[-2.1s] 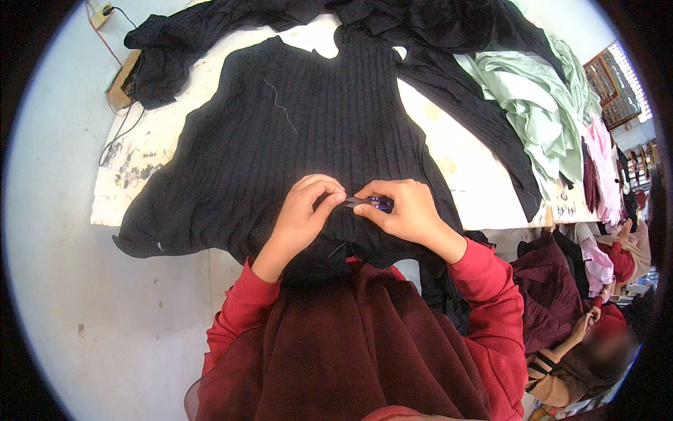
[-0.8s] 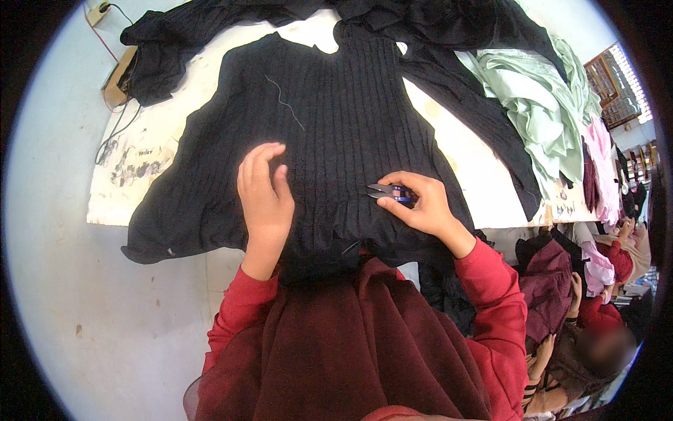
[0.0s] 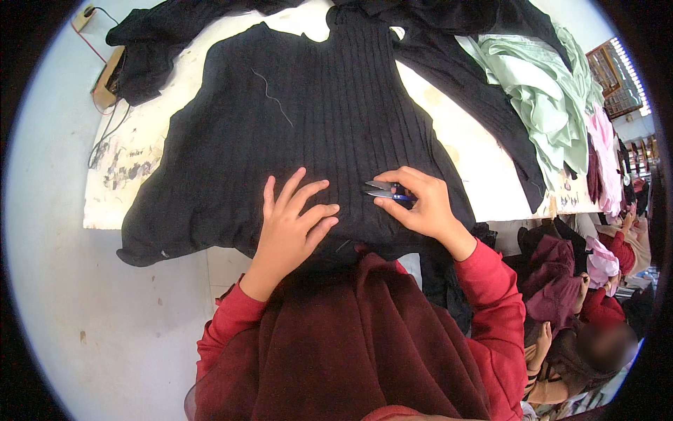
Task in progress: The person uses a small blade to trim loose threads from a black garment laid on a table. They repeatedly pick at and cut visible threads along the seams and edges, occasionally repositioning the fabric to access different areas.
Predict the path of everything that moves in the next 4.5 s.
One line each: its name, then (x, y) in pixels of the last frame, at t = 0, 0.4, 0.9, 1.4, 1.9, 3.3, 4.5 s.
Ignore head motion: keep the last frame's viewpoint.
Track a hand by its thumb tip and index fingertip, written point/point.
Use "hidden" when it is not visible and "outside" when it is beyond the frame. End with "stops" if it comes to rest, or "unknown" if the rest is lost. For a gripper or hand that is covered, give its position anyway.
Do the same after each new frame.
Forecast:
blue thread snips: (390, 191) (391, 187) (391, 188) (371, 195) (374, 193) (370, 183) (380, 170)
left hand: (333, 222)/(332, 213) (336, 211)/(328, 192) (339, 193)/(336, 191) (337, 189)/(334, 189) (321, 180)/(320, 176) (318, 193)/(315, 185) (330, 198)/(327, 183)
right hand: (380, 202)/(381, 180) (380, 197)/(381, 176) (376, 202)/(376, 178) (354, 203)/(361, 190) (358, 199)/(364, 187) (354, 192)/(362, 176) (364, 179)/(374, 161)

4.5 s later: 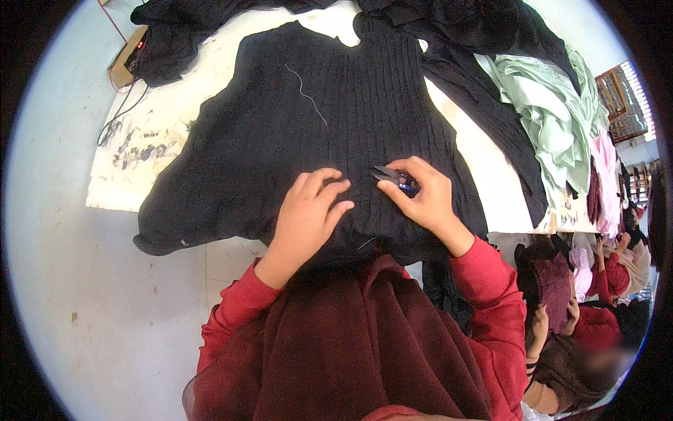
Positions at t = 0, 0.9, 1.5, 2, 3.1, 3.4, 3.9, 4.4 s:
blue thread snips: (395, 178) (407, 178) (453, 174) (390, 210) (410, 190) (390, 201) (368, 215) (369, 216)
black pleated garment: (324, 145) (338, 147) stops
left hand: (345, 202)/(343, 187) (351, 221)/(338, 174) (358, 223)/(351, 182) (355, 207)/(354, 203) (345, 203)/(342, 197) (308, 188)/(308, 171) (349, 227)/(345, 200) (351, 227)/(348, 198)
right hand: (379, 185)/(389, 169) (387, 184)/(382, 160) (430, 174)/(434, 170) (379, 216)/(382, 200) (393, 196)/(401, 179) (377, 211)/(381, 190) (362, 222)/(366, 209) (363, 222)/(367, 208)

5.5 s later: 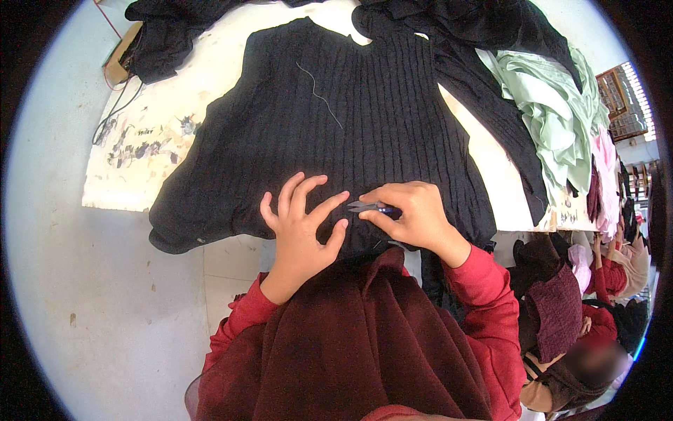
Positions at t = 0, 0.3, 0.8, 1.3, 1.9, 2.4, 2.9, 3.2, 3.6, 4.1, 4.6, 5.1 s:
blue thread snips: (374, 208) (371, 207) (370, 206) (387, 187) (354, 207) (363, 204) (354, 206) (352, 207) (386, 179) (426, 169) (387, 210) (395, 199)
black pleated garment: (333, 145) (332, 145) (331, 145) (333, 145) (333, 145) (334, 145) (334, 144) (334, 144) (333, 144) (358, 144) stops
left hand: (341, 223)/(345, 198) (340, 224)/(344, 197) (339, 224)/(344, 197) (327, 215)/(326, 197) (319, 199)/(318, 197) (323, 198)/(323, 194) (307, 188)/(315, 180) (308, 188)/(315, 181) (324, 206)/(324, 198) (340, 207)/(332, 169) unknown
right hand: (363, 215)/(366, 201) (362, 214)/(363, 202) (360, 213)/(361, 201) (373, 196)/(380, 175) (343, 215)/(348, 201) (348, 209)/(353, 198) (343, 212)/(349, 199) (341, 214)/(346, 200) (368, 184)/(379, 168) (407, 180)/(409, 156) (377, 218)/(382, 205) (375, 210)/(382, 198)

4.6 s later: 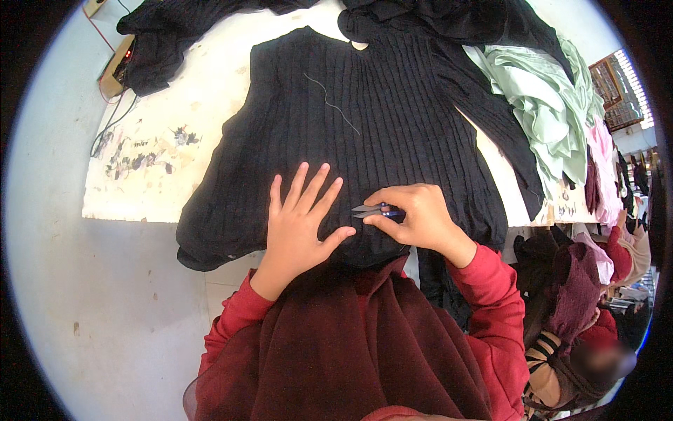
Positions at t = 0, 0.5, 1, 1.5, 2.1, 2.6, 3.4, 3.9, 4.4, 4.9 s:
blue thread snips: (379, 212) (385, 200) (395, 194) (393, 209) (389, 205) (386, 215) (384, 212) (389, 211) (370, 215) (410, 179)
right hand: (368, 220)/(373, 206) (365, 211)/(372, 200) (382, 204)/(387, 183) (378, 219)/(388, 206) (376, 217)/(383, 197) (379, 221)/(383, 207) (369, 224)/(375, 205) (374, 222)/(378, 202) (357, 222)/(361, 208) (391, 182)/(401, 169)

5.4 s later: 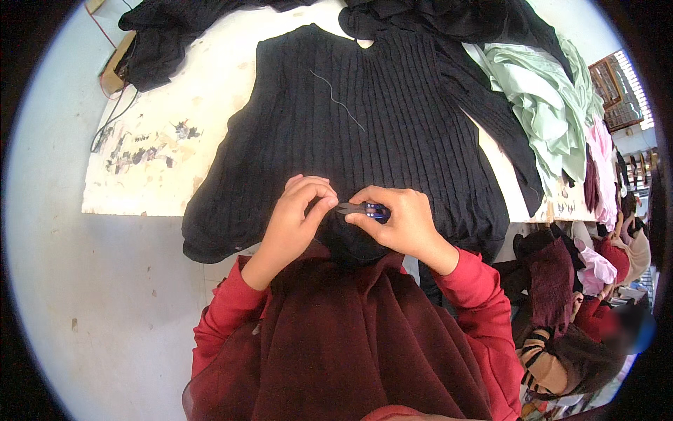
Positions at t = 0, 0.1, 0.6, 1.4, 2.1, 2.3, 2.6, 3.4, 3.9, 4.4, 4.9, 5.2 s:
blue thread snips: (364, 210) (362, 210) (366, 207) (423, 132) (538, 13) (420, 52) (431, 188) (401, 222) (417, 204) (365, 174) (363, 175) (400, 150)
black pleated garment: (351, 147) (351, 148) (350, 146) (326, 158) (335, 90) (340, 111) (340, 131) (347, 134) stops
left hand: (332, 200)/(330, 199) (333, 200)/(330, 198) (330, 198)/(327, 196) (200, 137)/(219, 131) (137, 19)/(124, 9) (284, 87)/(257, 29) (250, 202)/(236, 134) (338, 197)/(328, 150) (332, 167)/(329, 164) (332, 163)/(332, 163) (332, 163)/(330, 164) (333, 168)/(334, 159)
right hand: (348, 217)/(356, 204) (346, 216)/(355, 204) (349, 213)/(356, 200) (417, 129)/(424, 121) (522, 1)/outside (395, 64)/(414, 26) (411, 197)/(425, 156) (383, 221)/(392, 191) (396, 209)/(396, 186) (351, 181)/(357, 168) (348, 180)/(355, 170) (380, 152)/(382, 143)

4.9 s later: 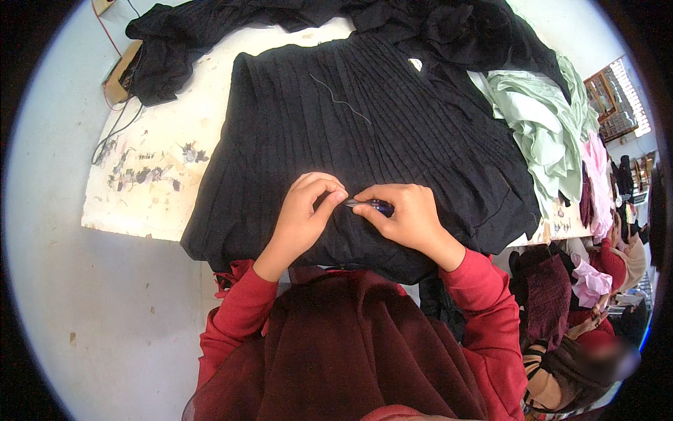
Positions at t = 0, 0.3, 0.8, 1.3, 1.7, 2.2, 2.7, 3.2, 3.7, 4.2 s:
blue thread snips: (371, 205) (407, 181) (393, 200) (375, 207) (388, 196) (406, 192) (359, 212) (361, 207) (401, 192) (344, 216)
left hand: (341, 194)/(339, 194) (342, 199)/(343, 190) (348, 200)/(345, 197) (344, 196)/(342, 196) (319, 179)/(318, 179) (333, 210)/(329, 200) (326, 202)/(323, 200) (316, 195)/(314, 196) (317, 215)/(310, 207) (308, 207)/(306, 207)
right hand: (356, 211)/(363, 200) (388, 184)/(390, 173) (376, 208)/(378, 194) (361, 209)/(366, 200) (371, 199)/(377, 187) (387, 195)/(393, 179) (347, 219)/(354, 206) (348, 210)/(354, 200) (382, 196)/(386, 181) (332, 222)/(340, 210)

